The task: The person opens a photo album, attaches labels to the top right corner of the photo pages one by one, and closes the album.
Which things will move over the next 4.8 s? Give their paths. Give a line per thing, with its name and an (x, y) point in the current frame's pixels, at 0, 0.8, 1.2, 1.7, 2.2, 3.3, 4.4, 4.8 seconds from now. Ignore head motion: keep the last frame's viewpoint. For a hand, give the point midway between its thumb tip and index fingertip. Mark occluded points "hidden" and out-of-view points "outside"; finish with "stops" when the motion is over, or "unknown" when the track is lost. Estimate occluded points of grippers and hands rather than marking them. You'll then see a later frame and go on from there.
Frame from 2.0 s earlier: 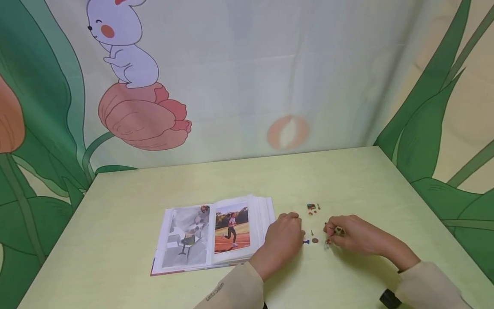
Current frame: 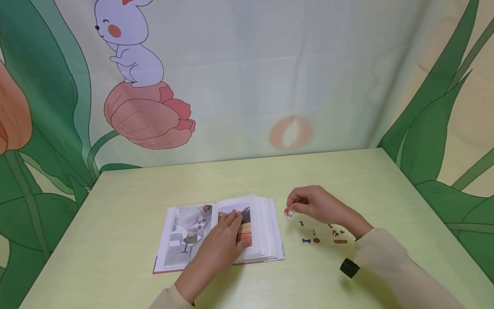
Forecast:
small red and white sticker: (289, 214) (269, 206) (262, 203) (252, 200) (250, 202) stops
right hand: (280, 204) (261, 196) (254, 193) (244, 192) (241, 193) (239, 194) (241, 190) (245, 204)

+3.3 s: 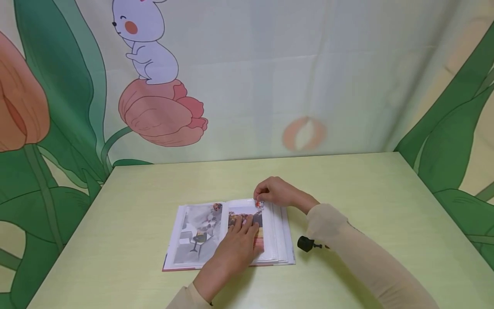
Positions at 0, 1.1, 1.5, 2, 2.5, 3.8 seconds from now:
right hand: (249, 195) (251, 191) (255, 205) (256, 203) (257, 196) (256, 201)

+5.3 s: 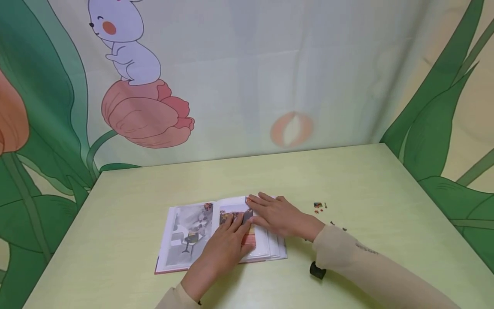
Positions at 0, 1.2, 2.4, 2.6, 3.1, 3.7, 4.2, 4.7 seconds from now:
left hand: (246, 224) (246, 224) (188, 214) (181, 216) (178, 220) (182, 227) stops
right hand: (243, 204) (248, 192) (259, 204) (258, 205) (255, 208) (253, 214) stops

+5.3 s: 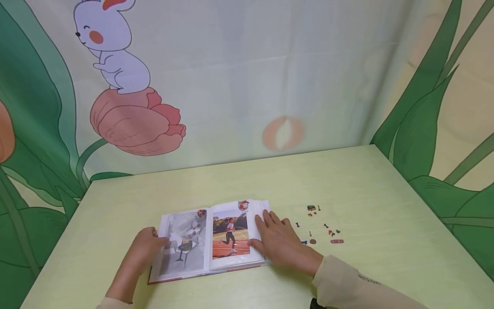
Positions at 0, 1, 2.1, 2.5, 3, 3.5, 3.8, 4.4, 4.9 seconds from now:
white photo album: (211, 239) (211, 239) (223, 235) (232, 236) (235, 236) (236, 236) stops
left hand: (167, 229) (162, 222) (191, 200) (205, 200) (217, 198) (228, 200) (237, 204) (248, 209) (242, 217)

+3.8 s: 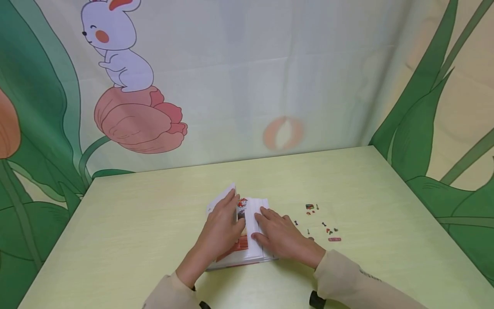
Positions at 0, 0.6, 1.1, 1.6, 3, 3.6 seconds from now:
left hand: (237, 202) (247, 207) (242, 215) (239, 222) (220, 218) unknown

